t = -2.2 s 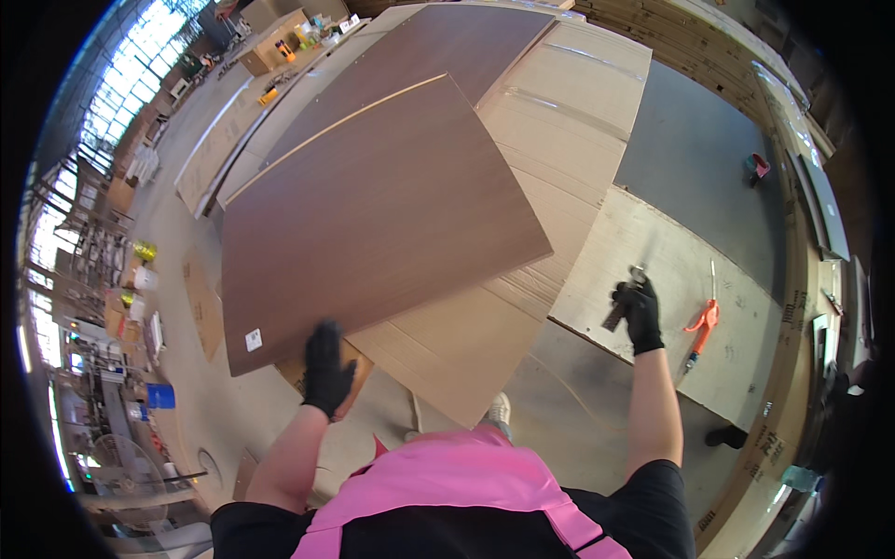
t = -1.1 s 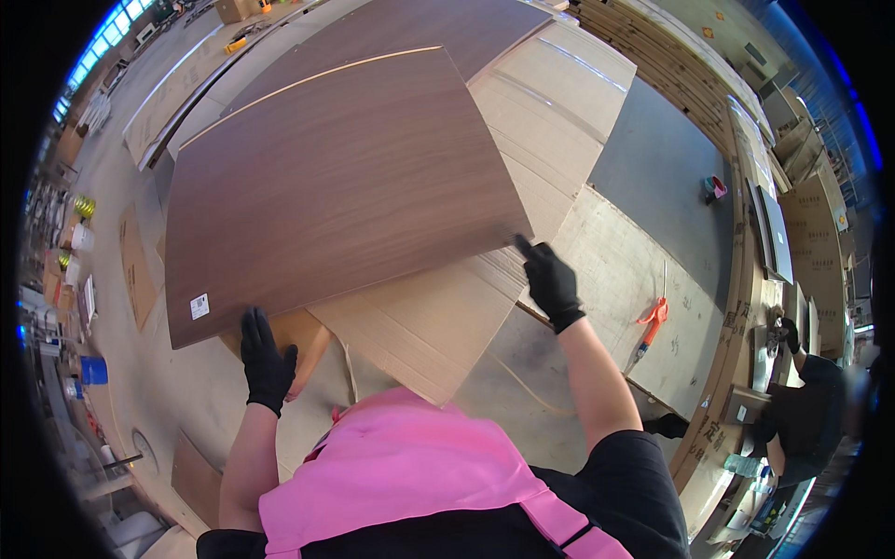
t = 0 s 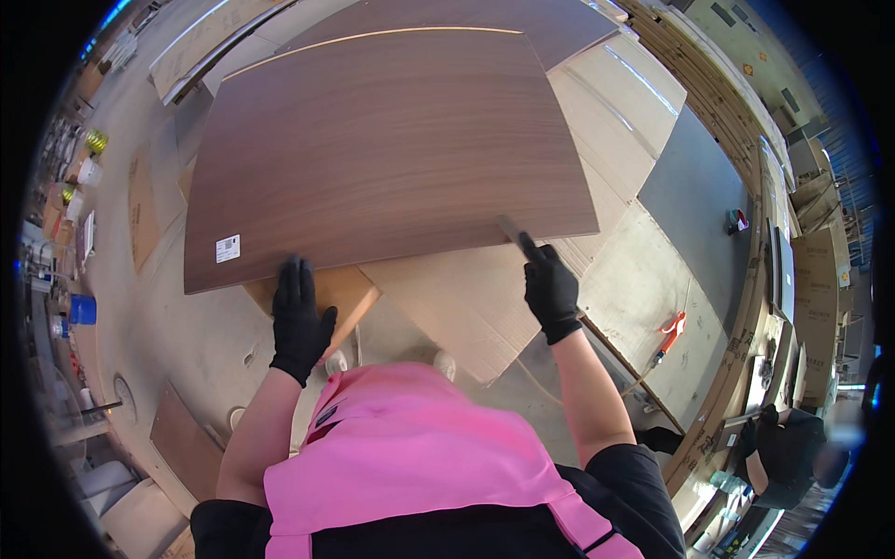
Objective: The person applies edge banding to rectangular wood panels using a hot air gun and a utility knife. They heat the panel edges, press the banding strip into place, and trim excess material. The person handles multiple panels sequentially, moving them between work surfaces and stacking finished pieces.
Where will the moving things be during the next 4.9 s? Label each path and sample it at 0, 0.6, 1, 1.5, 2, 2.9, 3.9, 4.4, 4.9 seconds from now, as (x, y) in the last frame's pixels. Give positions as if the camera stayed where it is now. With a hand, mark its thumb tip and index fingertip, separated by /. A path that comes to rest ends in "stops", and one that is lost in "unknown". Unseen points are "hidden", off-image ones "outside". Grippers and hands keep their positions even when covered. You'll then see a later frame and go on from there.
large brown wood panel with white label: (385, 147) (385, 147) (385, 147) (385, 147) (385, 147) (385, 147) (424, 163) (410, 175) (411, 175)
metal utility knife: (523, 243) (360, 276) (312, 277) (259, 286) (214, 290) (268, 284) (498, 282) (392, 390) (384, 384)
left hand: (329, 310)/(304, 263) (215, 289)/(199, 255) (204, 278)/(194, 249) (193, 289)/(189, 267) (182, 303)/(178, 285) (162, 286)/(172, 294) (359, 362)/(370, 377) (278, 248)/(287, 267) (258, 213)/(267, 237)
right hand: (526, 267)/(519, 236) (376, 298)/(364, 265) (331, 302)/(321, 271) (273, 310)/(258, 281) (232, 314)/(214, 287) (257, 314)/(274, 275) (490, 278)/(488, 282) (387, 420)/(403, 385) (357, 402)/(389, 376)

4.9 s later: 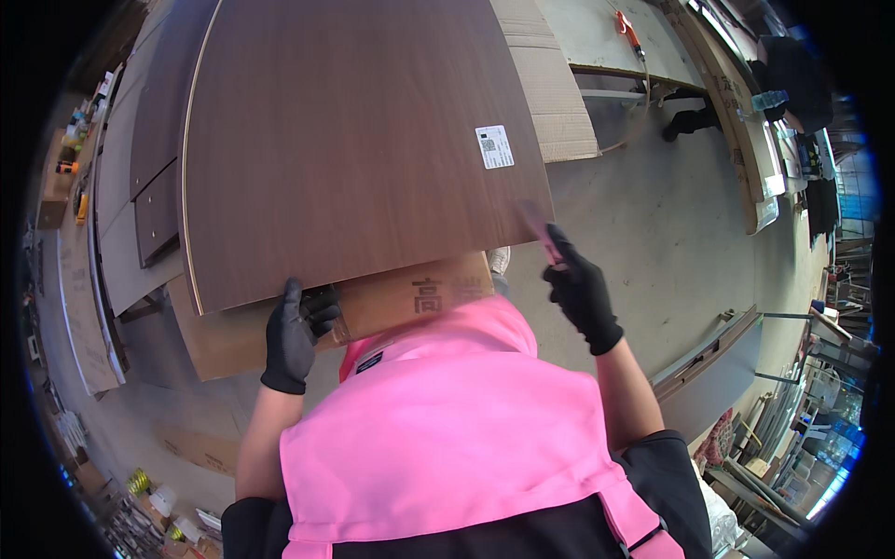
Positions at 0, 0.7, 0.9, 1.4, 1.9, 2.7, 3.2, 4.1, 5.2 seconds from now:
large brown wood panel with white label: (350, 112) (349, 111) (352, 109) (349, 109) (322, 120) (340, 104) (362, 111) (342, 131) (339, 126)
metal utility knife: (547, 240) (567, 238) (558, 230) (470, 253) (393, 271) (578, 154) (444, 244) (405, 264) (354, 345)
left hand: (290, 280)/(319, 287) (279, 288)/(307, 291) (278, 288)/(305, 291) (279, 286)/(308, 291) (240, 316)/(259, 306) (297, 316)/(306, 315) (269, 287)/(280, 278) (273, 273)/(285, 265) (276, 272)/(280, 260)
right hand: (547, 279)/(543, 231) (573, 272)/(572, 231) (567, 265)/(565, 225) (495, 292)/(481, 251) (425, 302)/(399, 259) (568, 162)/(577, 127) (487, 268)/(464, 231) (424, 296)/(391, 258) (390, 339)/(350, 320)

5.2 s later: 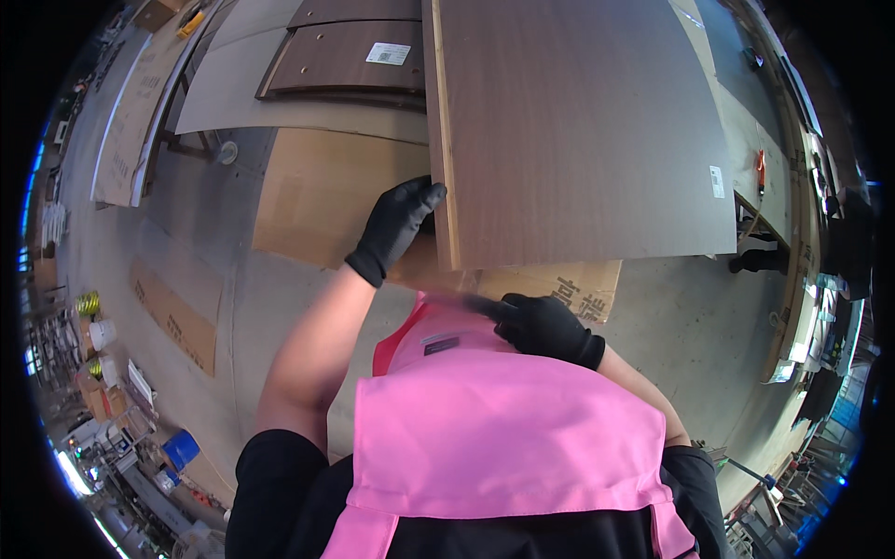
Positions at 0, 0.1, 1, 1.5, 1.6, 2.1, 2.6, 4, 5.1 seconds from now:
large brown wood panel with white label: (587, 115) (590, 113) (599, 85) (599, 87) (590, 73) (571, 69) (566, 77) (517, 64) (487, 77)
metal utility knife: (473, 303) (525, 253) (682, 255) (723, 196) (727, 175) (726, 186) (653, 233) (673, 217) (447, 227)
left hand: (439, 190)/(438, 182) (443, 202)/(429, 168) (492, 220)/(489, 236) (596, 264)/(591, 259) (616, 264)/(613, 259) (647, 223)/(649, 232) (463, 195)/(481, 219) (298, 249)/(318, 245) (291, 345)/(306, 337)
right hand: (509, 315)/(487, 278) (542, 292)/(538, 248) (678, 251)/(673, 247) (722, 193)/(716, 191) (725, 171)/(718, 172) (724, 201)/(721, 179) (657, 266)/(663, 231) (665, 234)/(675, 203) (474, 265)/(454, 224)

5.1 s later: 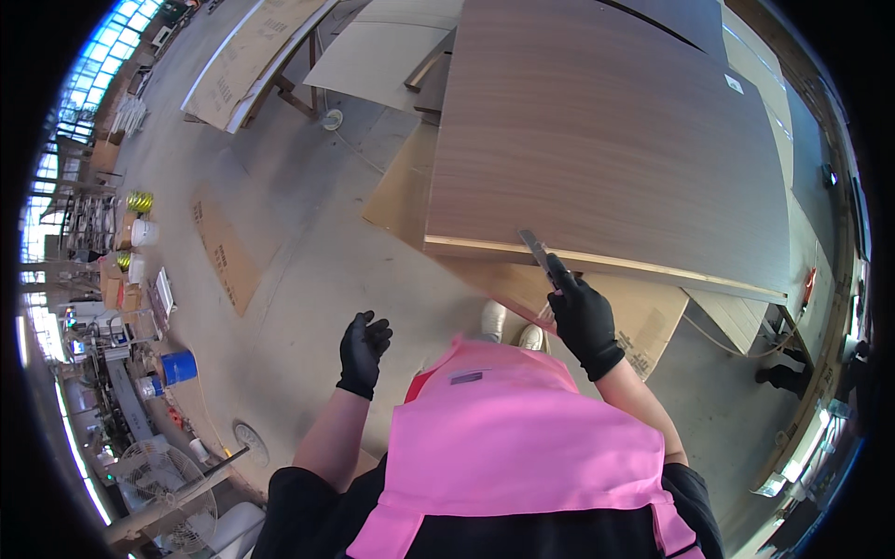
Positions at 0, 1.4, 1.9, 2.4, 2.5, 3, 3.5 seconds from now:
metal utility knife: (543, 259) (443, 258) (449, 239) (444, 206) (448, 165) (470, 142) (473, 88)
left hand: (359, 313)/(372, 312) (380, 120)/(395, 128) (421, 51)/(437, 61) (505, 8)/outside (505, 13)/(513, 5) (500, 20)/(508, 12) (497, 18)/(505, 16)
right hand: (554, 298)/(550, 258) (419, 285)/(453, 260) (412, 251)/(451, 246) (414, 218)/(453, 214) (416, 188)/(453, 179) (438, 157)/(475, 147) (449, 103)/(484, 91)

